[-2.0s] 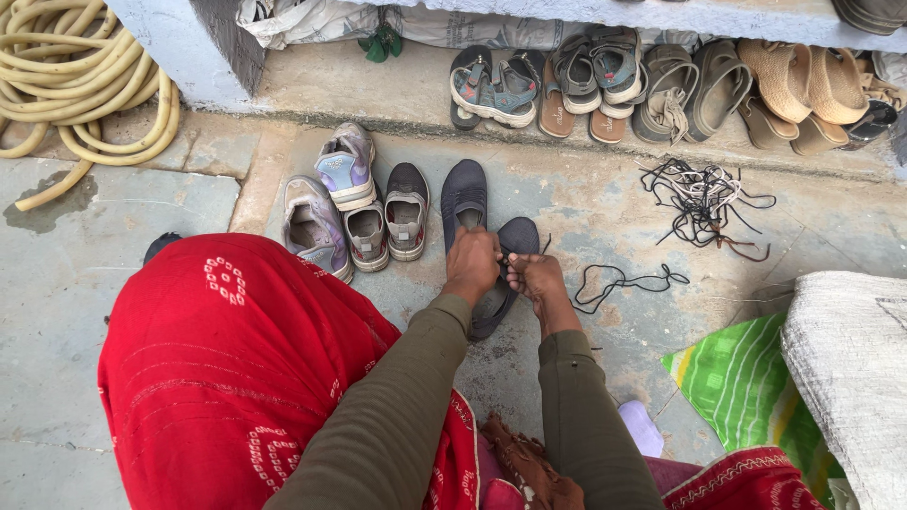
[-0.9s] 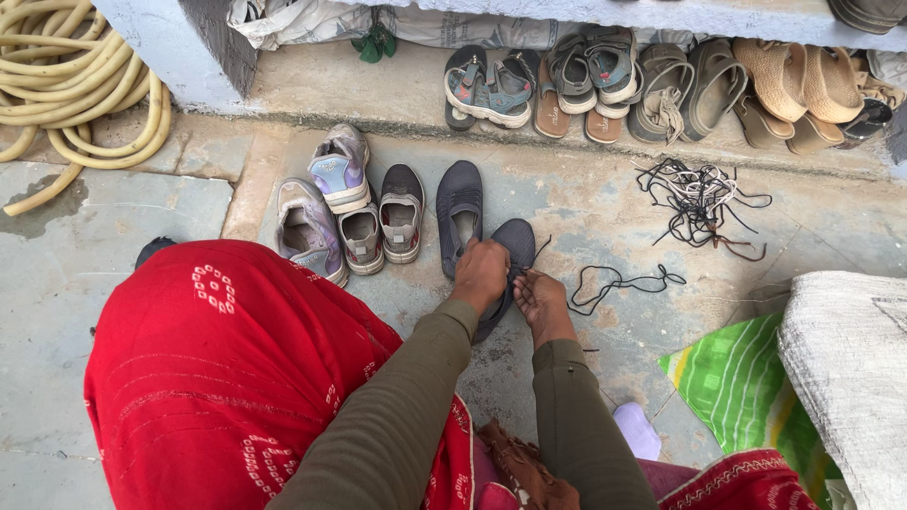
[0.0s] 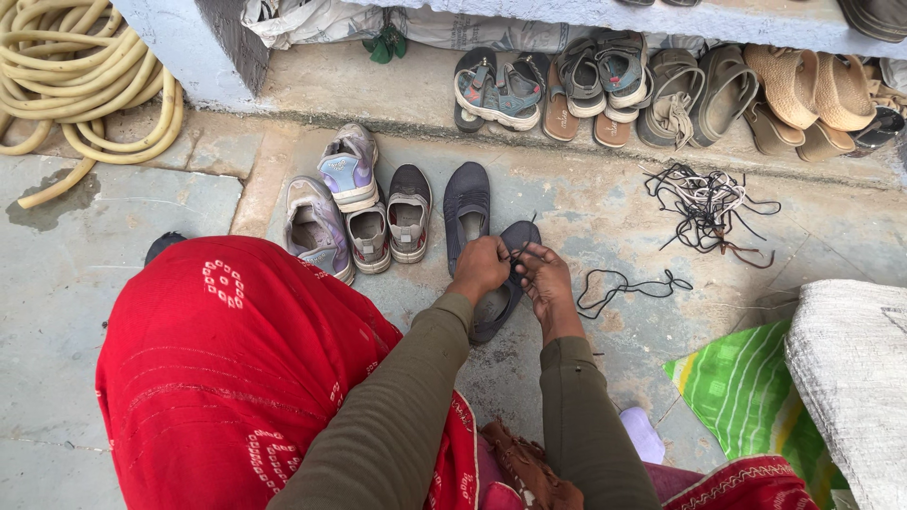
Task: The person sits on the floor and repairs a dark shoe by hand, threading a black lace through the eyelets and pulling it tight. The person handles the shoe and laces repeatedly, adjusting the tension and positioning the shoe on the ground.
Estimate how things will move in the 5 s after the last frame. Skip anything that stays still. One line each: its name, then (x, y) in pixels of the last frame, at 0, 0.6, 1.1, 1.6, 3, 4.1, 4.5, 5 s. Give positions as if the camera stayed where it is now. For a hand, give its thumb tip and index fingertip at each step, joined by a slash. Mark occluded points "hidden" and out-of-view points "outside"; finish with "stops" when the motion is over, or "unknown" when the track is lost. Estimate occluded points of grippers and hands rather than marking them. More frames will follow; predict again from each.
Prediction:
left hand: (505, 263)/(503, 260) (493, 269)/(497, 257) (484, 270)/(490, 254) (480, 268)/(485, 257) (506, 266)/(506, 254) (500, 260)/(497, 262) (468, 261)/(470, 253) (479, 288)/(478, 282)
right hand: (524, 254)/(525, 246) (504, 276)/(516, 273) (509, 287)/(516, 288) (514, 288)/(519, 288) (513, 269)/(513, 274) (513, 263)/(512, 270) (523, 281)/(524, 289) (513, 268)/(522, 294)

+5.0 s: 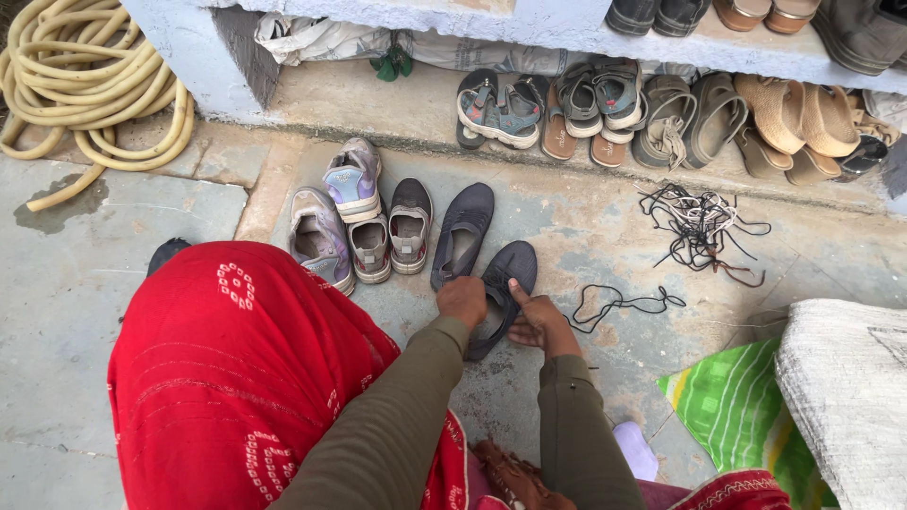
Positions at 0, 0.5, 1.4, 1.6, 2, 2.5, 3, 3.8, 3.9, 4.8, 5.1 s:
dark navy shoe: (502, 295) (608, 205) (600, 221) stops
dark navy shoe: (462, 235) (462, 235) (482, 245) (479, 244) (486, 243) (475, 259) stops
black shoelace: (622, 302) (622, 302) (622, 302) (627, 297) (634, 304) (623, 304) (617, 191) (534, 167) (533, 158) (496, 179) (507, 186)
left hand: (477, 301)/(476, 295) (565, 230)/(561, 205) (500, 272)/(500, 268) (503, 276)/(508, 265) (502, 269)/(503, 262) (517, 273)/(524, 268) (581, 181)/(576, 189) (523, 157)/(507, 162) (484, 134)/(473, 140) (509, 176)/(509, 174) (471, 154)/(480, 154)
right hand: (510, 282)/(519, 308) (593, 238)/(624, 225) (518, 269)/(516, 271) (558, 308)/(567, 303) (544, 295)/(550, 312) (544, 302)/(557, 308) (630, 198)/(629, 185) (553, 177)/(543, 180) (595, 194)/(587, 192) (539, 193)/(533, 195) (547, 219)/(545, 221)

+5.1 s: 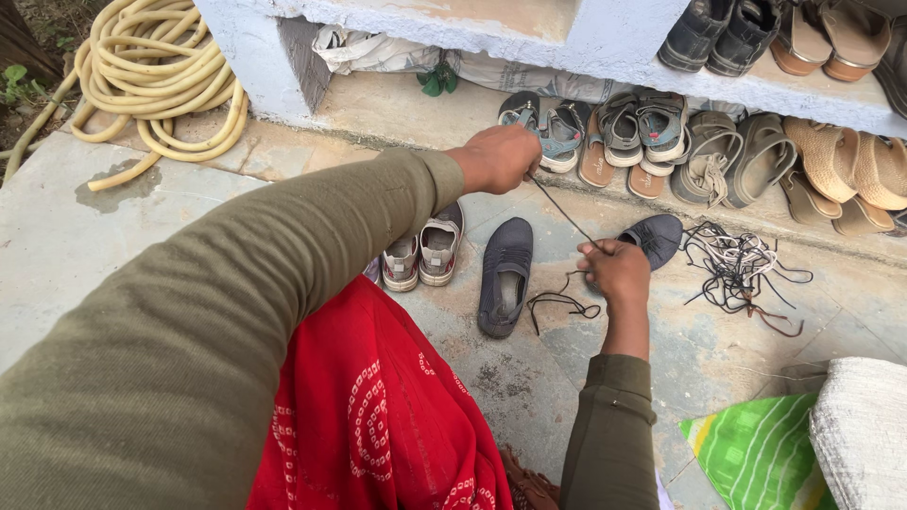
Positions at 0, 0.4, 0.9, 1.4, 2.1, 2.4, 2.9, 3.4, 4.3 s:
dark navy shoe: (505, 276) (505, 276) (505, 276) (509, 259) (508, 257) (517, 242) (532, 223) (538, 226) (539, 229)
black shoelace: (570, 220) (548, 262) (548, 280) (546, 293) (536, 289) (538, 289) (546, 296) stops
left hand: (514, 174)/(523, 175) (551, 209)/(561, 183) (552, 191)/(562, 186) (518, 263)/(510, 272) (499, 257)/(501, 279) (505, 245)/(498, 250) (526, 224)/(526, 226) (536, 222)/(527, 237) (533, 224)/(519, 242)
right hand: (583, 246)/(580, 247) (556, 214)/(554, 208) (581, 215)/(580, 216) (567, 247)/(567, 249) (539, 260)/(539, 262) (555, 247)/(553, 245) (564, 233)/(563, 232) (566, 235)/(564, 234) (569, 240)/(570, 238)

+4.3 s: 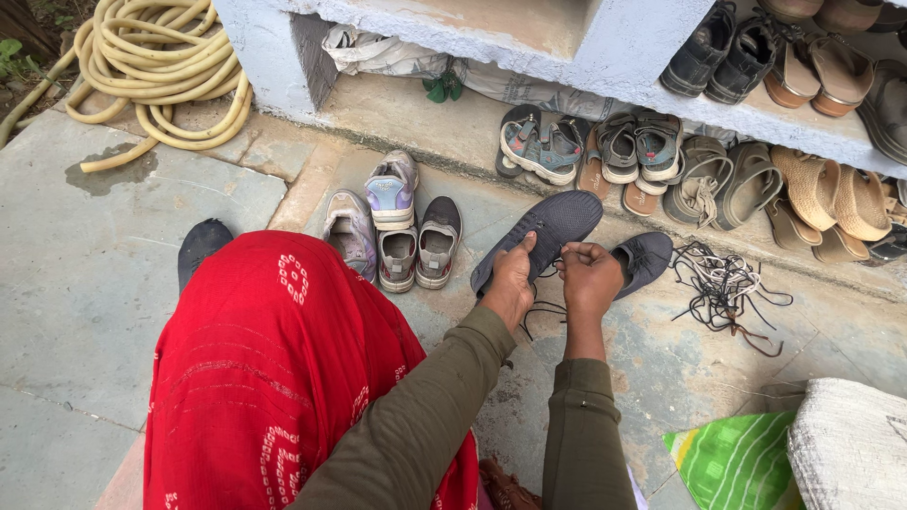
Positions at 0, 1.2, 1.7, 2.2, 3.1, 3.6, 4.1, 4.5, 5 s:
dark navy shoe: (539, 238) (542, 244) (539, 243) (537, 246) (538, 253) stops
left hand: (533, 232)/(517, 250) (537, 237)/(527, 254) (539, 241)/(514, 258) (543, 243)/(517, 255) (553, 253)/(524, 258) (554, 257)/(513, 259) (539, 243)/(514, 261) (544, 241)/(539, 250) (544, 241)/(542, 244)

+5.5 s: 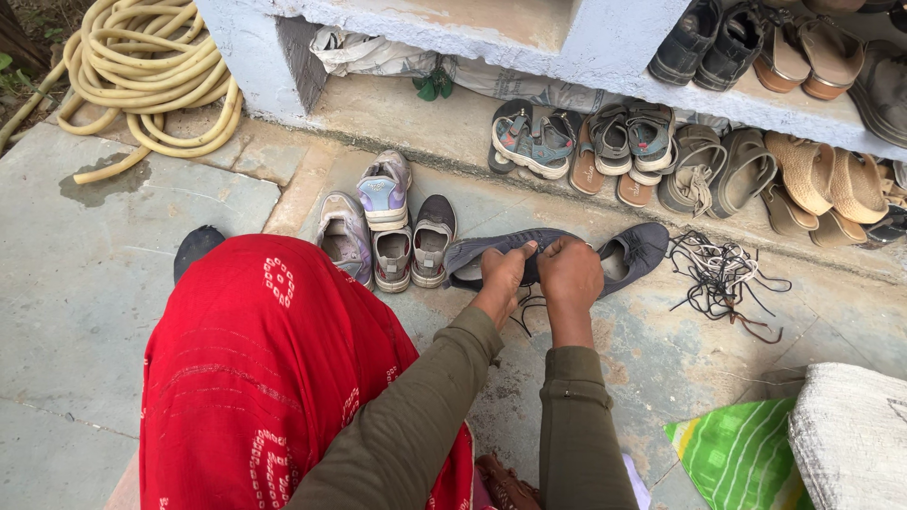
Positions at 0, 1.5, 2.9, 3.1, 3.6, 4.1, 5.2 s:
dark navy shoe: (517, 254) (515, 242) (530, 242) (530, 243) (524, 241) (513, 264) (511, 281)
left hand: (533, 243)/(516, 257) (537, 238)/(516, 248) (541, 237)/(522, 253) (545, 239)/(527, 254) (544, 239)/(527, 261) (531, 258)/(515, 271) (580, 215)/(571, 217)
right hand: (546, 258)/(549, 258) (548, 243)/(547, 234) (561, 244)/(572, 240) (560, 248)/(577, 241) (556, 242)/(570, 238) (547, 249)/(549, 251) (600, 204)/(599, 205)

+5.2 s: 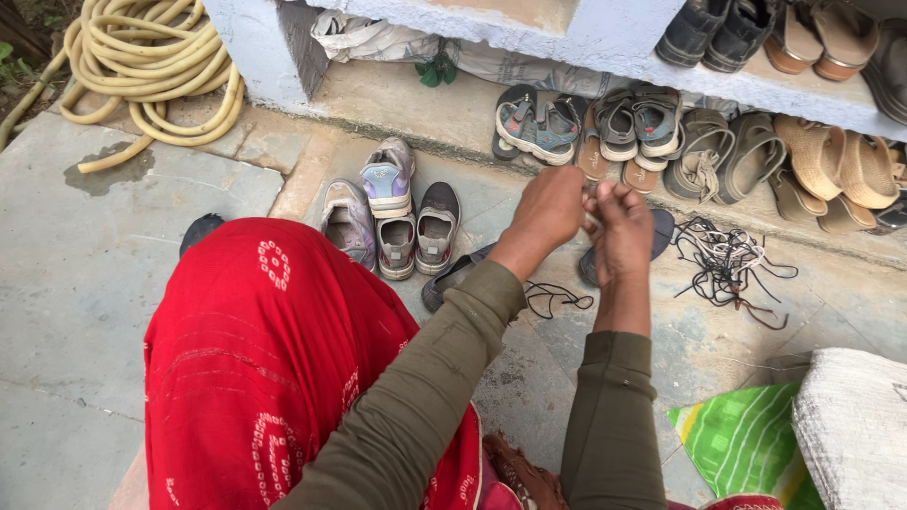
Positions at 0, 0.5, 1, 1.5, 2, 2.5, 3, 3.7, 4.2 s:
dark navy shoe: (459, 279) (459, 279) (459, 279) (508, 247) (507, 242) (508, 244) (508, 244) (508, 244) (518, 245)
black shoelace: (550, 295) (534, 293) (543, 274) (544, 296) (538, 286) (529, 248) (581, 169) (575, 171) (546, 270)
left hand: (584, 200)/(575, 202) (551, 134)/(546, 145) (541, 112)/(545, 118) (566, 134)/(563, 152) (573, 15)/(596, 15) (583, 30)/(593, 29) (614, 60)/(625, 50) (612, 15)/(644, 1) (593, 46)/(614, 43)
right hand: (605, 188)/(603, 189) (527, 294)/(530, 297) (554, 266)/(555, 267) (463, 295)/(472, 270) (467, 274)/(477, 254) (541, 216)/(541, 212) (663, 126)/(656, 108) (620, 104)/(610, 87) (486, 247)/(489, 244)

